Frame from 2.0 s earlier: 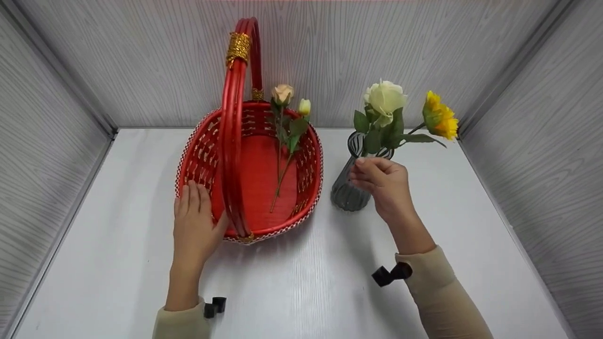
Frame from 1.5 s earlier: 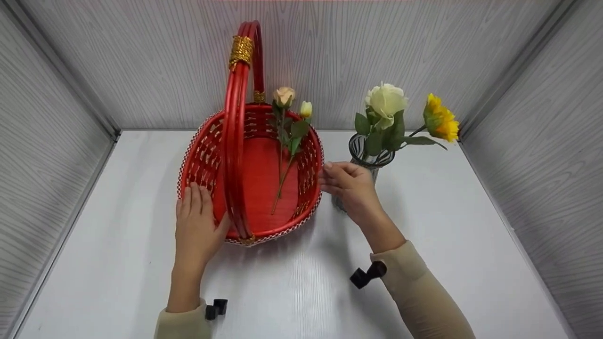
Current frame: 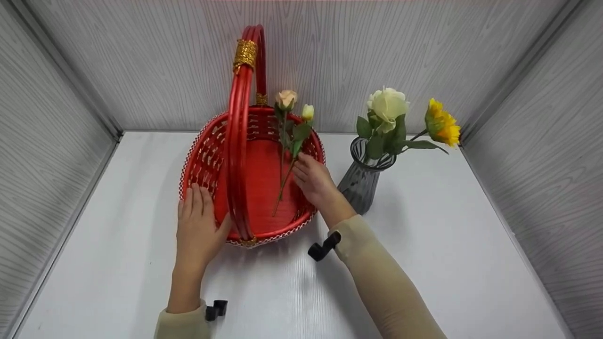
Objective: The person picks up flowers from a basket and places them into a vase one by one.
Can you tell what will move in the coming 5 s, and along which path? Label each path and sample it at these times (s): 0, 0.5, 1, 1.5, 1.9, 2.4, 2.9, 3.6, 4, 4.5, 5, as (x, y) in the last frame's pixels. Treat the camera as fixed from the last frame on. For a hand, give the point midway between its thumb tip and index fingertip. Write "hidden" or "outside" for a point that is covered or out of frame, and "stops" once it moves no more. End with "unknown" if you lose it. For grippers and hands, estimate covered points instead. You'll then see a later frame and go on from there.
right hand: (295, 151) (293, 151) (291, 153) (288, 154) (288, 156) (288, 157) (286, 157) (282, 157) (281, 156) stops

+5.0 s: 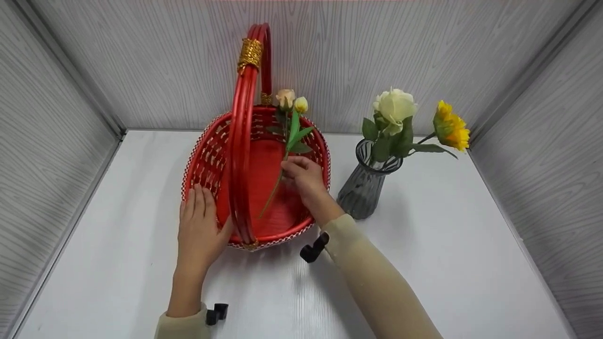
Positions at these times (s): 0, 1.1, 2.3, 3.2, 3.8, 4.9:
pale yellow tulip: (289, 147) (309, 145) (342, 139) (386, 133) (422, 126) (473, 120)
right hand: (280, 158) (299, 157) (328, 155) (367, 152) (394, 144) (439, 130)

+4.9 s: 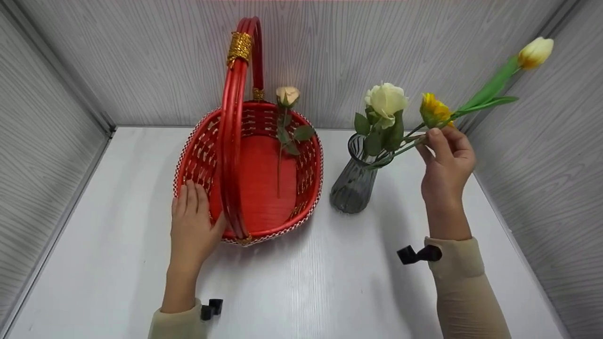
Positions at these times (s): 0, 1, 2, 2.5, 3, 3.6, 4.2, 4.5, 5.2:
pale yellow tulip: (460, 112) (435, 106) (409, 118) (379, 149) stops
right hand: (429, 124) (411, 121) (386, 137) (385, 142) (384, 151) (346, 167) (303, 160) (295, 151) (286, 141)

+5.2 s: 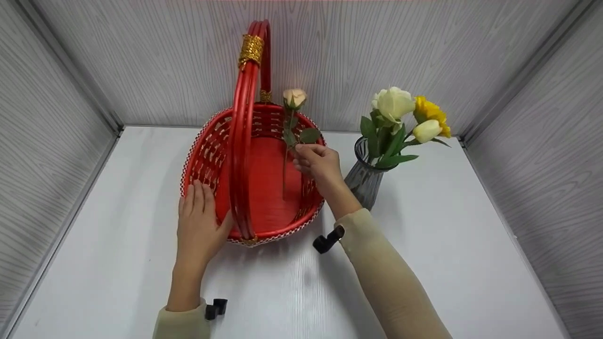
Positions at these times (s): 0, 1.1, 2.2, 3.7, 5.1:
peach rose: (288, 137) (288, 137) (288, 137) (288, 138) (292, 126)

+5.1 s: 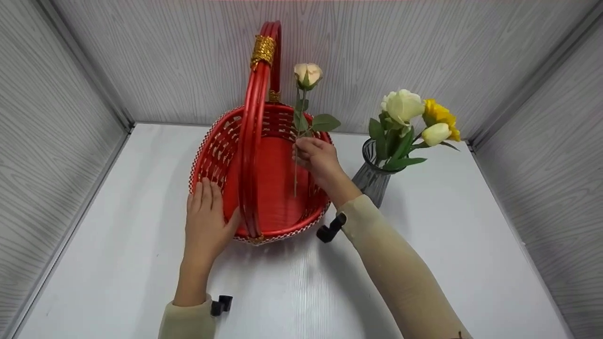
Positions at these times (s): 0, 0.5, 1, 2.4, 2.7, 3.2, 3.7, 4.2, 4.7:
peach rose: (301, 126) (309, 128) (325, 131) (417, 128) (439, 126) (470, 127) (470, 120) (447, 119) (421, 118)
right hand: (292, 137) (301, 143) (314, 151) (384, 149) (402, 145) (430, 134) (434, 126) (415, 134) (396, 139)

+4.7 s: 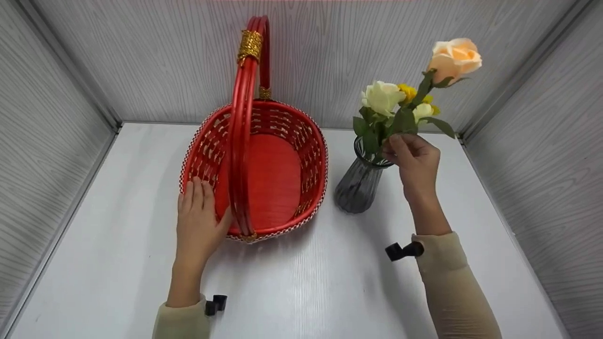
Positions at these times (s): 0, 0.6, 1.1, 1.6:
peach rose: (411, 112) (374, 116) (355, 131) (355, 131)
right hand: (386, 134) (370, 141) (370, 142) (381, 142)

